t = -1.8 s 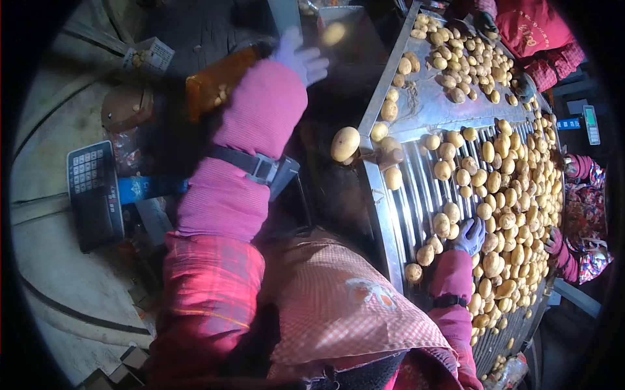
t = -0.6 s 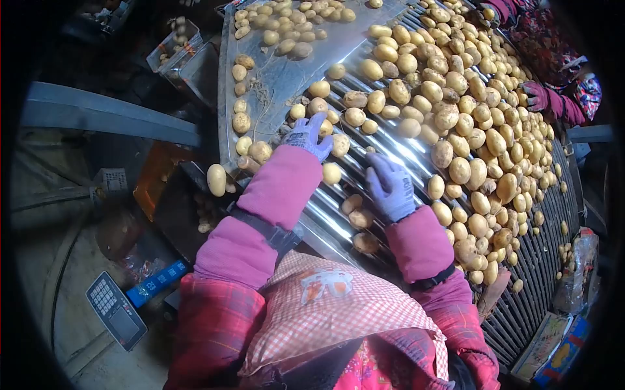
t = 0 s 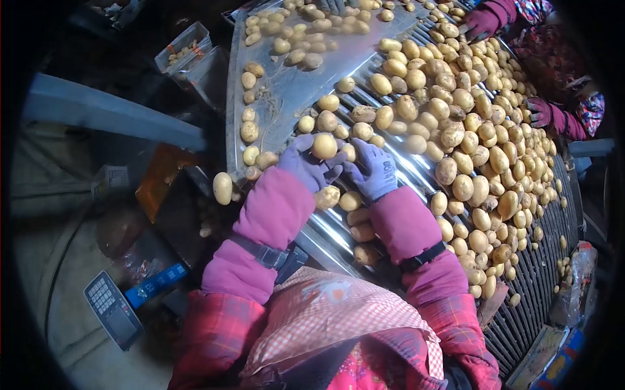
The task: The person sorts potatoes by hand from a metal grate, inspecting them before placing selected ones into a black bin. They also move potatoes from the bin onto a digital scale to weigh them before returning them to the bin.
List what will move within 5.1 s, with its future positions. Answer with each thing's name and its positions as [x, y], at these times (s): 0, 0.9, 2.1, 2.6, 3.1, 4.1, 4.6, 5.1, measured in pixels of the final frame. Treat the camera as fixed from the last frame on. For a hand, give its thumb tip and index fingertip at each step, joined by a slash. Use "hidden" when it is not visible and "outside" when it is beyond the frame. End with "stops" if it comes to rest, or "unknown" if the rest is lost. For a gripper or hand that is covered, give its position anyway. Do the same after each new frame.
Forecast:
yellow potato: [324, 146] [313, 166] [304, 154] [303, 171] [188, 253] hidden hidden hidden
yellow potato: [346, 153] [318, 138] [302, 128] [304, 136] [179, 233] hidden hidden hidden
oval yellow potato: hidden [377, 79] [325, 134] [327, 148] [193, 232] hidden hidden hidden
round yellow potato: hidden hidden hidden hidden hidden [325, 160] [327, 164] [314, 179]
dark-spotted potato: hidden hidden hidden hidden hidden hidden [376, 77] [330, 128]
left hand: [306, 131]/[328, 133] [304, 127]/[330, 136] [309, 110]/[322, 112] [281, 127]/[321, 124] [179, 237]/[183, 227] [301, 142]/[325, 145] [301, 141]/[325, 144] [307, 139]/[331, 145]
right hand: [347, 163]/[355, 138] [376, 94]/[378, 83] [357, 90]/[356, 68] [372, 123]/[387, 103] [370, 119]/[388, 104] [404, 173]/[416, 149] [390, 90]/[394, 69] [340, 128]/[347, 96]

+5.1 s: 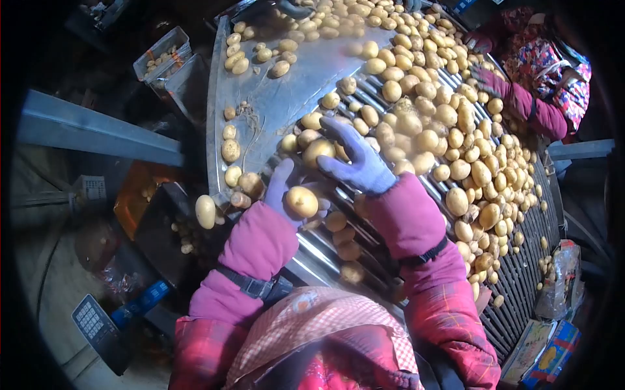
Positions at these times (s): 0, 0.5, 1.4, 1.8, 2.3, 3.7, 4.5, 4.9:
round yellow potato: [301, 203] [300, 203] [296, 203] [295, 204] [293, 203] [284, 218] [275, 224] [154, 252]
dark-spotted potato: [318, 153] [307, 175] [301, 174] [292, 173] [291, 172] [279, 179] [266, 181] [138, 234]
oblong blemished potato: hidden hidden [361, 111] [318, 178] [316, 178] [306, 184] [296, 185] [150, 227]
left hand: [292, 162]/[317, 167] [292, 164]/[314, 165] [283, 159]/[316, 163] [277, 151]/[308, 142] [276, 155]/[303, 153] [253, 170]/[291, 156] [237, 171]/[291, 169] [120, 236]/[134, 223]
right hand: [329, 153]/[337, 119] [410, 159]/[432, 134] [377, 137]/[364, 117] [379, 159]/[385, 134] [348, 200]/[349, 177] [375, 202]/[383, 183] stops

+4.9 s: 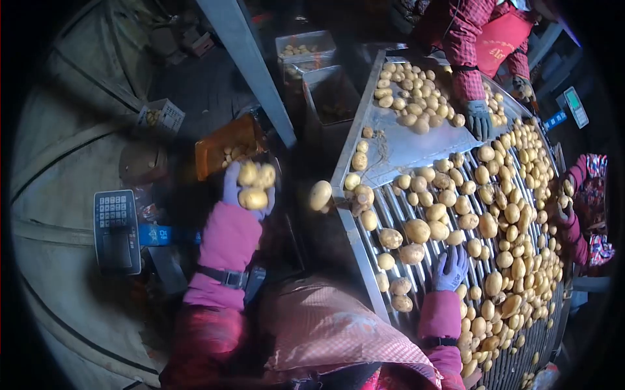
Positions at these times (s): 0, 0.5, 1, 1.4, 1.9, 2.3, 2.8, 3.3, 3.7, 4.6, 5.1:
large round potato: [417, 231] [417, 231] [416, 232] [413, 220] [403, 244] [395, 253] [387, 243] [385, 234] [385, 237] [352, 270] [229, 186]
large oval potato: hidden hidden hidden hidden [486, 222] [469, 223] [418, 226] [413, 219] [412, 220] [360, 249] [213, 172]
long yellow potato: hidden hidden hidden hidden hidden hidden hidden hidden [455, 252] [387, 251] [236, 173]
left hand: [230, 164]/[250, 164] [290, 83]/[303, 93] [423, 240]/[437, 219] [429, 204]/[433, 216] [426, 246]/[422, 236] [422, 231]/[428, 231] [414, 208]/[432, 220] [405, 201]/[427, 217] [406, 202]/[422, 214] [375, 234]/[410, 249] [197, 178]/[218, 168]
right hand: [444, 256]/[454, 245] [444, 254]/[454, 244] [446, 255]/[456, 246] [446, 256]/[457, 246] [479, 226]/[496, 214] [464, 237]/[479, 221] [455, 243]/[469, 232] [488, 286]/[503, 277] [478, 275]/[491, 264] [453, 271]/[462, 262] [446, 271]/[457, 261]

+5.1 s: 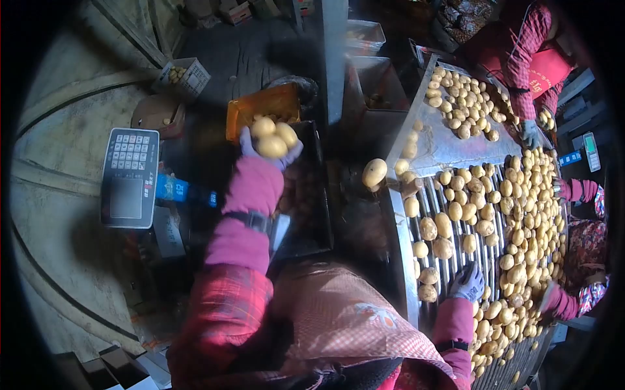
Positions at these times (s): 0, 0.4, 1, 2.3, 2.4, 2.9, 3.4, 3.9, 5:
left hand: [244, 129]/[267, 125] [301, 104]/[335, 110] [431, 291]/[448, 277] [438, 258]/[457, 233] [439, 259]/[455, 232] [465, 300]/[485, 279] [453, 269]/[464, 247] [429, 282]/[447, 266] [461, 273]/[472, 262]
right hand: [465, 270]/[476, 262] [495, 315]/[506, 312] [450, 363]/[456, 371] [489, 283]/[508, 278] [490, 282]/[509, 276] [467, 321]/[484, 309] [478, 267]/[490, 255] [470, 302]/[483, 289] [483, 307]/[490, 306]

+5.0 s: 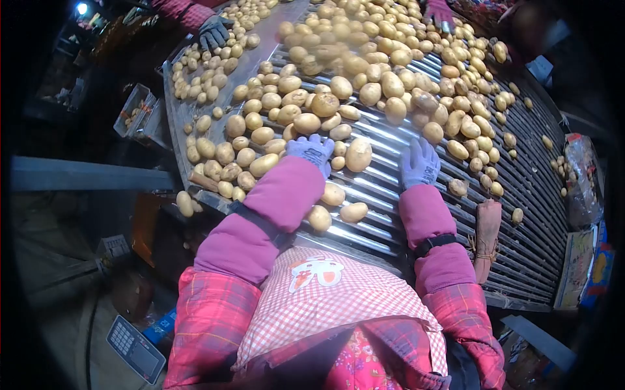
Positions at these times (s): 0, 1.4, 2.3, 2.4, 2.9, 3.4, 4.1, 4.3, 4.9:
pair of oval potatoes: hidden [179, 252] [128, 236] [127, 225] hidden hidden hidden hidden hidden
pair of brownish potatoes: hidden hidden hidden hidden hidden [230, 123] [210, 129] [194, 156] hidden
left hand: [327, 165]/[328, 144] [156, 251]/[172, 236] [119, 255]/[132, 246] [115, 231]/[125, 219] [240, 151]/[232, 133] [234, 153]/[229, 122] [179, 113]/[214, 108] [164, 143]/[201, 133] [117, 213]/[123, 208]
right hand: [405, 151]/[414, 141] [410, 147]/[422, 138] [420, 146]/[432, 139] stops

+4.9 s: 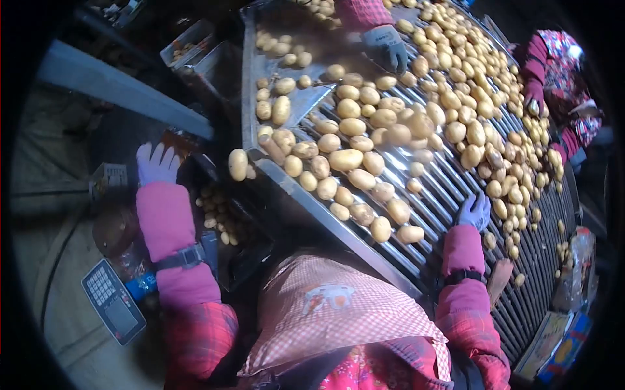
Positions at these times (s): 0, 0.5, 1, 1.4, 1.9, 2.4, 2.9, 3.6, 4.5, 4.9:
smooth yellow potato: hidden hidden [402, 149] [439, 146] [348, 110] [184, 183] [174, 210] hidden hidden hidden
round brownish potato: hidden [424, 127] [424, 127] [405, 133] [371, 143] [223, 192] [198, 214] hidden hidden hidden
long pale potato: [345, 159] [345, 159] [345, 159] [345, 159] [345, 159] [345, 159] [345, 159] [345, 159] [360, 161] [302, 187]
left hand: [146, 146]/[153, 142] [384, 157]/[382, 129] [405, 164]/[400, 128] [440, 154]/[436, 133] [321, 99]/[376, 100] [169, 196]/[203, 154] [162, 209]/[183, 200] [317, 188]/[318, 162] [353, 139]/[370, 136] [278, 162]/[319, 156]

